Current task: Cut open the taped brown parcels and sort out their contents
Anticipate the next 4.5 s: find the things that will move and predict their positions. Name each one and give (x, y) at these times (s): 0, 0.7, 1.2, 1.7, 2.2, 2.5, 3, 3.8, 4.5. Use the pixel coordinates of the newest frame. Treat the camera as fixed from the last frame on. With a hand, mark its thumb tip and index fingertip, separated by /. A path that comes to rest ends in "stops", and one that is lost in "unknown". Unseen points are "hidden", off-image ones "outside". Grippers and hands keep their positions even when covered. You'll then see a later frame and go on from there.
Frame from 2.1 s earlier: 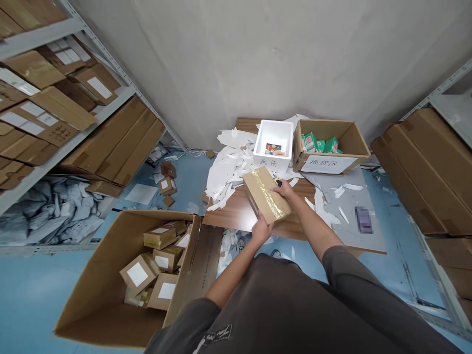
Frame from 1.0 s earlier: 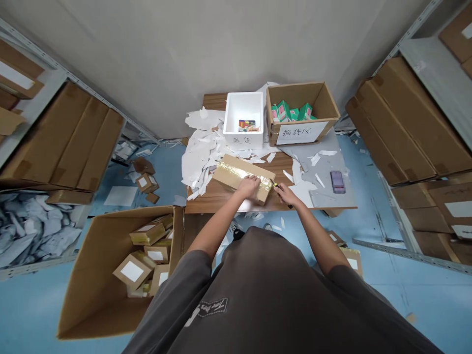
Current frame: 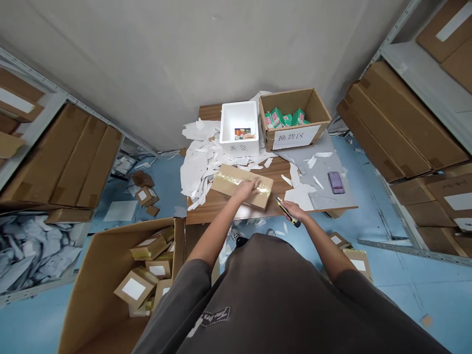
long taped brown parcel: (242, 186) (241, 185) (242, 183) (242, 185) (241, 183) (243, 182) (243, 185) (204, 189) (203, 189)
yellow and black utility knife: (288, 212) (276, 198) (288, 196) (276, 197) (289, 200) stops
left hand: (260, 196)/(260, 179) (258, 191)/(257, 173) (259, 189)/(257, 173) (258, 188)/(257, 174) (259, 188)/(256, 174) (259, 186)/(257, 173) (255, 182)/(256, 175) (212, 216)/(204, 197) (205, 202)/(195, 194)
right hand: (279, 198)/(282, 208) (273, 199)/(274, 196) (287, 198)/(288, 196) (276, 195)/(277, 193) (286, 191)/(285, 196) (292, 193)/(289, 199) (269, 177)/(272, 171) (216, 202)/(219, 199) (204, 197)/(215, 181)

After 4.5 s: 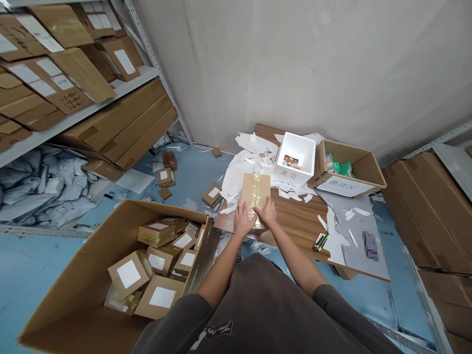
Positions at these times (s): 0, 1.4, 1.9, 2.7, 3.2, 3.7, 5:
green and pink product box: hidden (259, 202) (259, 202) (250, 198) (250, 199) (263, 199) (307, 226)
left hand: (254, 214)/(246, 202) (252, 211)/(252, 208) (248, 238)/(247, 223) (239, 229)/(240, 229) (238, 229)/(240, 229) (234, 227)/(235, 226) (297, 220)/(303, 220)
right hand: (255, 208)/(267, 197) (278, 211)/(272, 216) (277, 211)/(274, 216) (244, 206)/(253, 194) (247, 203)/(254, 194) (259, 201)/(271, 186) unknown

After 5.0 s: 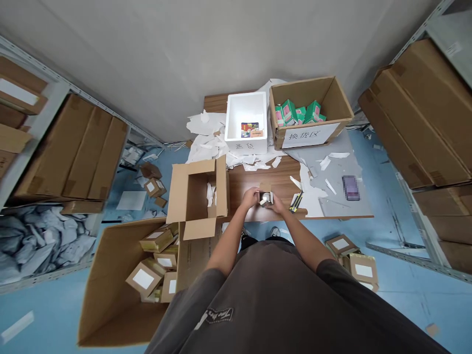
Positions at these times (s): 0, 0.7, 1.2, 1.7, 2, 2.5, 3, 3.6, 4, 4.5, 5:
green and pink product box: (266, 199) (267, 197) (267, 200) (267, 200) (267, 200) (266, 198) (264, 202) (266, 214) stops
pale cream tumbler: (266, 198) (267, 196) (267, 199) (267, 198) (266, 199) (264, 197) (266, 191) (261, 188) (260, 188) (264, 190) (272, 190)
left hand: (258, 195)/(264, 193) (267, 205)/(264, 190) (267, 207)/(265, 191) (268, 207)/(266, 191) (267, 207)/(265, 191) (266, 206)/(264, 191) (269, 211)/(259, 183) (266, 209)/(253, 181) (263, 212)/(249, 180) (268, 215)/(256, 181) (279, 217)/(262, 182)

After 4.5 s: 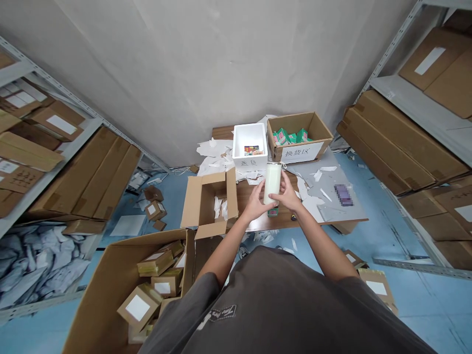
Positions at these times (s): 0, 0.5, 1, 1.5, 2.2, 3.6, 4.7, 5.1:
pale cream tumbler: (272, 184) (278, 185) (271, 184) (262, 187) (272, 190) (270, 203) hidden hidden
left hand: (277, 204)/(265, 178) (286, 206)/(269, 180) (277, 206)/(263, 178) (266, 210)/(256, 181) (274, 183)/(274, 170) (268, 201)/(266, 196) (270, 210)/(270, 205) (270, 209)/(270, 206)
right hand: (268, 195)/(281, 169) (274, 197)/(284, 172) (267, 197)/(280, 172) (257, 199)/(271, 177) (272, 201)/(277, 181) (275, 201)/(279, 204) (273, 208)/(272, 205) (273, 208)/(272, 206)

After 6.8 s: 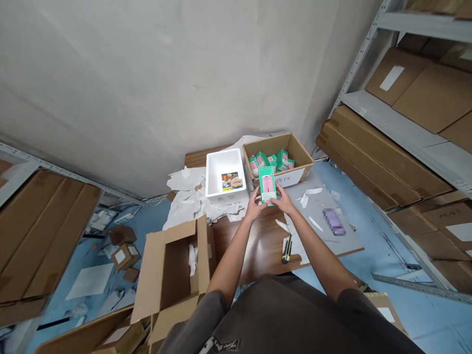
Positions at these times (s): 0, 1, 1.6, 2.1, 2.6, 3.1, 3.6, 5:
long taped brown parcel: (177, 271) (177, 271) (177, 271) (195, 277) (217, 270) (379, 271) outside hidden
green and pink product box: (268, 185) (262, 164) (262, 164) (262, 164) (262, 164) (262, 164) (262, 164) hidden
left hand: (269, 202)/(259, 185) (265, 180)/(260, 171) (193, 261)/(190, 247) (193, 324)/(190, 300) (206, 321)/(207, 321) (335, 316)/(338, 312) outside outside
right hand: (270, 199)/(272, 181) (279, 170)/(280, 161) (196, 249)/(197, 233) (198, 316)/(204, 289) (231, 309)/(233, 308) (377, 339)/(377, 332) outside outside

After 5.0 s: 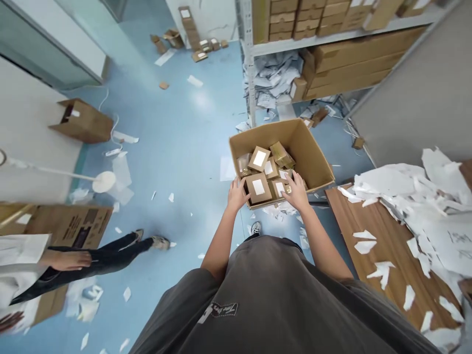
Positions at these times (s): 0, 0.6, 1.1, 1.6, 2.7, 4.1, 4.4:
wide brown parcel with white label and yellow tape: (258, 188) (258, 181) (259, 187) (262, 183) (291, 172) stops
left hand: (249, 194)/(245, 178) (266, 194)/(254, 183) (262, 195)/(248, 191) (275, 194)/(264, 185) (287, 179)/(283, 167) (266, 165)/(250, 158) (264, 168)/(250, 158)
right hand: (283, 191)/(284, 174) (275, 183)/(269, 171) (267, 201)/(264, 185) unknown

